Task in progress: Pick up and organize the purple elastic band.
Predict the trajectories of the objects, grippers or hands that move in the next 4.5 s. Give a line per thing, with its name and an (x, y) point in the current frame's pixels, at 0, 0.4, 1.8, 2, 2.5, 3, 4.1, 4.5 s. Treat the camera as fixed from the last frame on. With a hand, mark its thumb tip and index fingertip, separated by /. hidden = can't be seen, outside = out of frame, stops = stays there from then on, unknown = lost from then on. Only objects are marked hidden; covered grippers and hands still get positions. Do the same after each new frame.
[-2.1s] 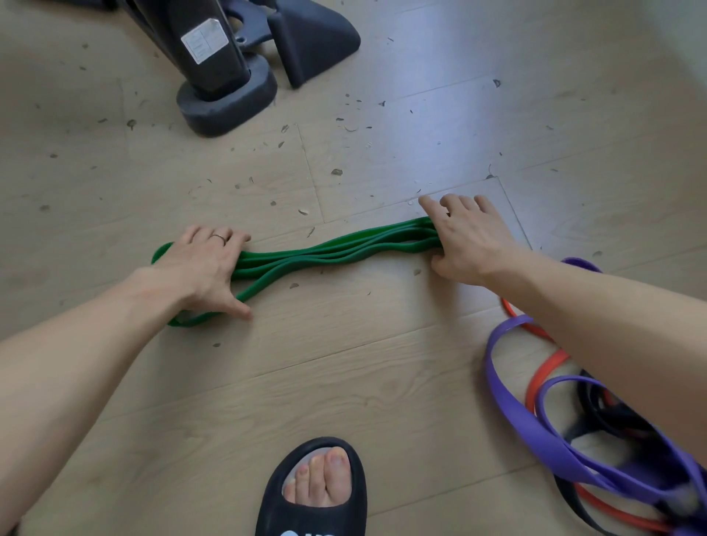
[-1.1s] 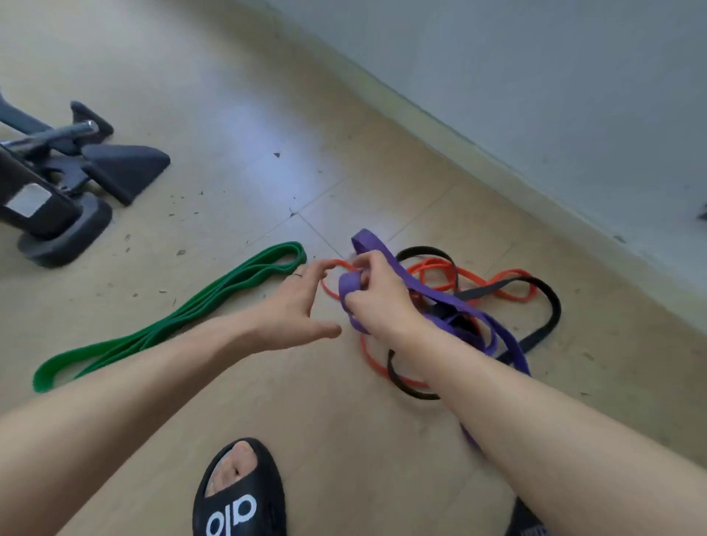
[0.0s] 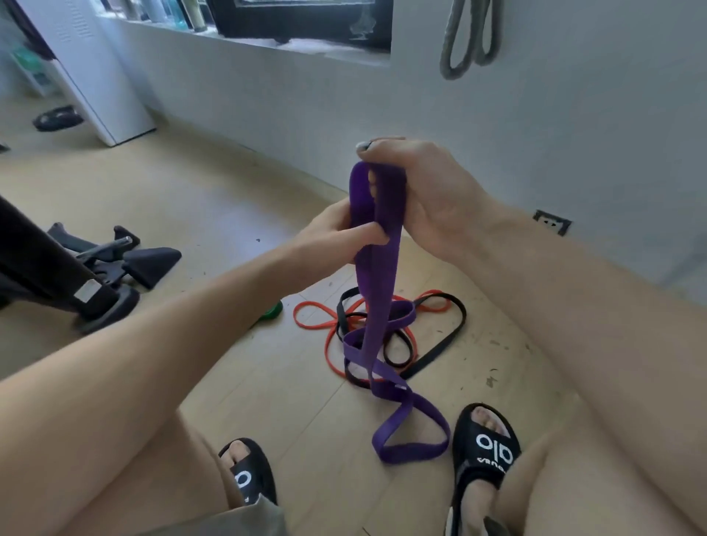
purple elastic band: (378, 282) (363, 282) (341, 276) (338, 279) (344, 295) (341, 290) (298, 294) (287, 273)
left hand: (381, 240)/(390, 225) (389, 232)/(386, 232) (357, 249)/(352, 228) (350, 237)/(346, 225) (358, 251)/(363, 236) (352, 259)/(346, 235) (331, 245)/(324, 232) (316, 224)/(292, 227)
right hand: (359, 158)/(365, 159) (372, 141)/(379, 145) (408, 169)/(407, 150) (413, 173)/(410, 169) (335, 179)/(343, 229) (333, 166)/(338, 177) (312, 194)/(333, 224) (385, 161)/(396, 185)

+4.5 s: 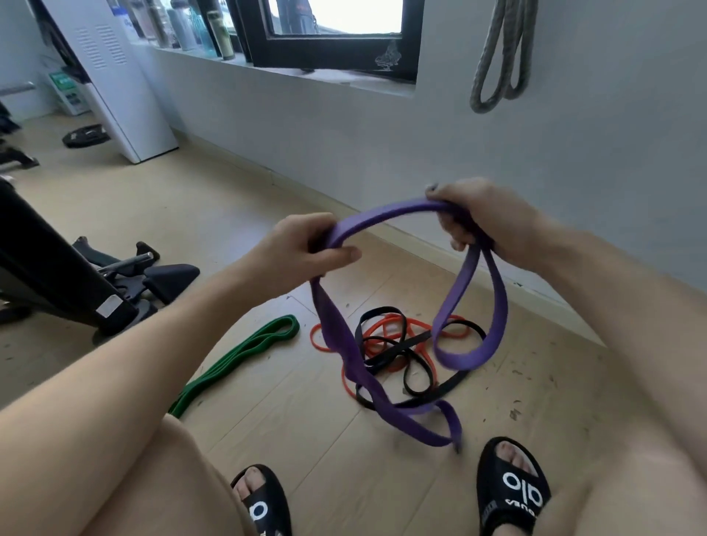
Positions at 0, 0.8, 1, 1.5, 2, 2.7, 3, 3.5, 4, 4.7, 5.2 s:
purple elastic band: (326, 304) (358, 258) (359, 249) (378, 221) (382, 281) (359, 243) (358, 247) (369, 242) (361, 244) (376, 321) (377, 322)
left hand: (355, 254)/(331, 257) (358, 302)/(337, 295) (356, 275)/(342, 275) (355, 304)/(333, 298) (344, 275)/(312, 272) (317, 319)/(302, 307) (342, 302)/(335, 292) (371, 293)/(343, 287) (371, 303)/(360, 284) (391, 302)/(386, 280) (396, 305)/(382, 292)
right hand: (426, 195)/(438, 219) (427, 179)/(441, 201) (416, 222)/(418, 274) (377, 186)/(411, 208) (341, 248)/(360, 283) (361, 223)/(377, 250) (336, 222)/(351, 252) (340, 216)/(359, 247) (329, 219)/(350, 250) (344, 202)/(367, 227) (344, 190)/(358, 211)

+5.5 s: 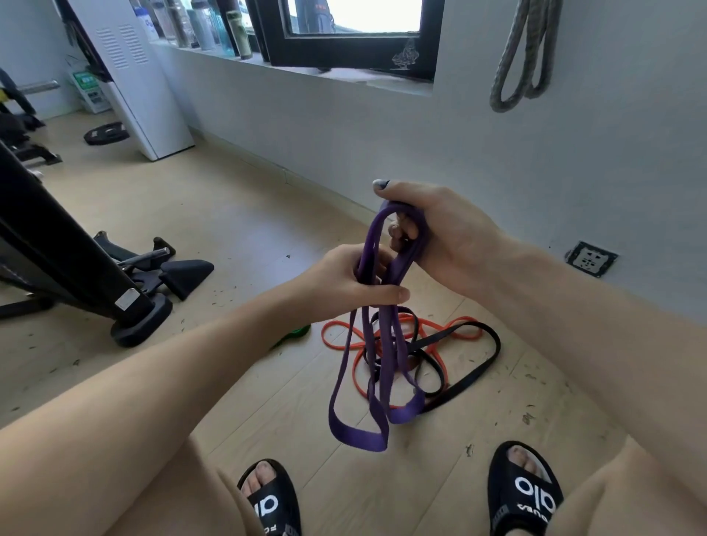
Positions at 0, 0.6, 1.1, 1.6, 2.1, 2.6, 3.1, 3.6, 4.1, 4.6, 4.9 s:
purple elastic band: (383, 315) (355, 308) (349, 310) (345, 324) (354, 296) (368, 291) (364, 246) (369, 274) (376, 245) (367, 250) (363, 258)
left hand: (406, 292)/(397, 280) (376, 278)/(366, 269) (382, 281)/(356, 279) (370, 292)/(370, 275) (369, 275)/(365, 259) (361, 275)/(382, 254) (375, 289)/(362, 270) (392, 304)/(385, 286) (383, 275)/(377, 260) (372, 270)/(377, 256) (355, 285)/(350, 269)
right hand: (374, 187)/(384, 197) (398, 212)/(398, 213) (414, 242)/(402, 224) (347, 235)/(366, 259) (388, 153)/(401, 179) (396, 155)/(411, 183) (388, 154)/(404, 180) (377, 159)/(395, 186) (448, 135)/(456, 169) (375, 212)/(362, 229) (355, 276)/(357, 253)

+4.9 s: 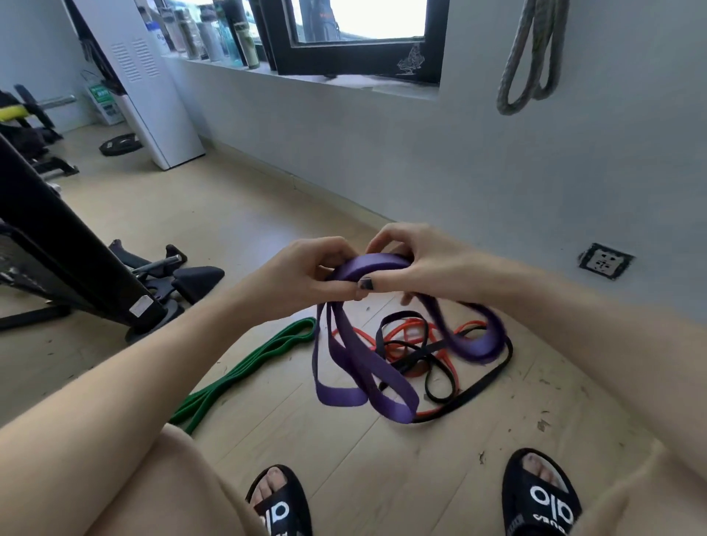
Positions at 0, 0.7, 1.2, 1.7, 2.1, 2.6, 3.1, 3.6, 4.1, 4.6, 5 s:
purple elastic band: (370, 265) (365, 283) (344, 309) (321, 305) (300, 310) (210, 364) (224, 395) (233, 397) (227, 406) (225, 400) (223, 397)
left hand: (363, 292)/(357, 275) (341, 327)/(323, 319) (288, 315)/(279, 325) (250, 323)/(236, 309) (226, 329)/(222, 322) (149, 410)/(152, 400) (180, 455)/(179, 455) (199, 502)/(173, 463) (165, 514)/(171, 482) (156, 487)/(156, 477) (149, 495)/(150, 480)
right hand: (363, 284)/(364, 259) (418, 251)/(416, 252) (428, 323)/(410, 312) (414, 298)/(411, 293) (405, 300)/(406, 305) (332, 326)/(337, 320) (306, 363)/(305, 358) (320, 362)/(315, 353) (312, 370)/(307, 363) (308, 362)/(308, 356) (302, 359)/(303, 353)

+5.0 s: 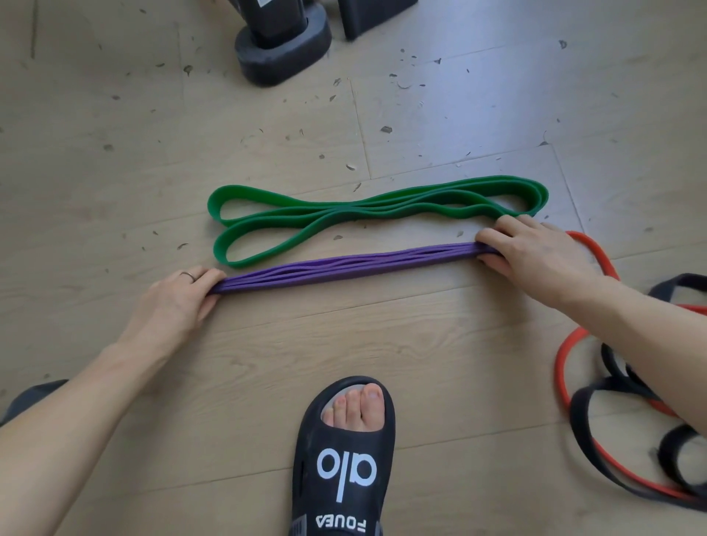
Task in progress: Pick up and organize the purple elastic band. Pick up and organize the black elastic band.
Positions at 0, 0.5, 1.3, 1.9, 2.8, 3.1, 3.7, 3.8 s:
purple elastic band: (348, 266) (348, 261) (431, 274) (435, 279) (501, 281) (459, 307) hidden hidden
black elastic band: (627, 385) (627, 385) (627, 385) (627, 385) (627, 385) (627, 385) (701, 389) outside
left hand: (213, 300)/(218, 282) (248, 318)/(211, 268) (314, 312)/(303, 237) (330, 271)/(332, 262) (379, 279)/(377, 255) (427, 287)/(429, 247) (542, 376)/(561, 320) (579, 401)/(604, 336)
right hand: (483, 255)/(487, 242) (481, 264)/(477, 234) (475, 288)/(463, 234) (472, 267)/(468, 258) (484, 276)/(479, 240) (540, 283)/(550, 258) (613, 416)/(634, 393) (661, 420)/(668, 394)

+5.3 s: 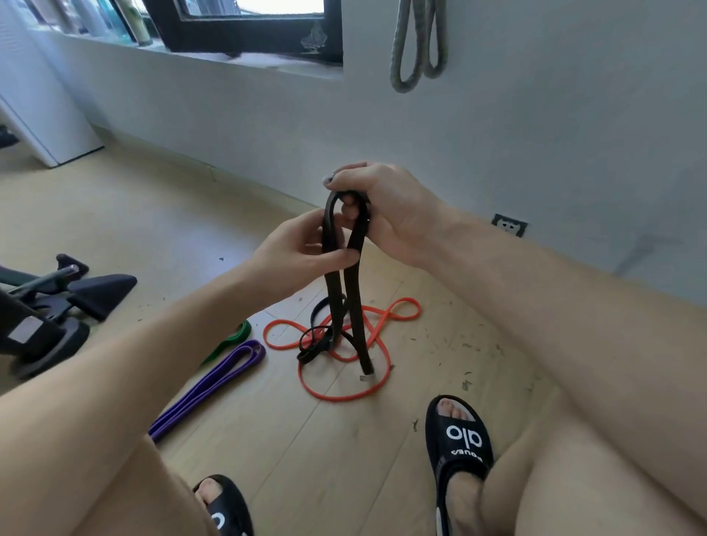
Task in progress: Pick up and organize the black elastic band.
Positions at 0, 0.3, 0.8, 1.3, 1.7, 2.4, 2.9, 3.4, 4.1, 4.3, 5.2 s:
black elastic band: (348, 282) (332, 287) (324, 288) (318, 293) (326, 305) (304, 302) (293, 294) (301, 280) (297, 283) (298, 285) (306, 300)
left hand: (354, 258)/(355, 235) (357, 259)/(352, 249) (343, 253)/(335, 246) (340, 260)/(334, 251) (346, 271)/(338, 275) (327, 275)/(321, 266) (324, 264)/(317, 269) (312, 240)/(320, 259) (317, 251)/(316, 248) (322, 254)/(323, 248) (331, 270)/(322, 259)
right hand: (326, 190)/(328, 188) (327, 190)/(329, 189) (340, 197)/(336, 195) (355, 227)/(355, 204) (308, 208)/(312, 223) (330, 176)/(345, 179) (391, 187)/(400, 192) (372, 189)/(383, 192) (355, 195)/(364, 202) (307, 190)/(314, 214) (333, 213)/(348, 229)

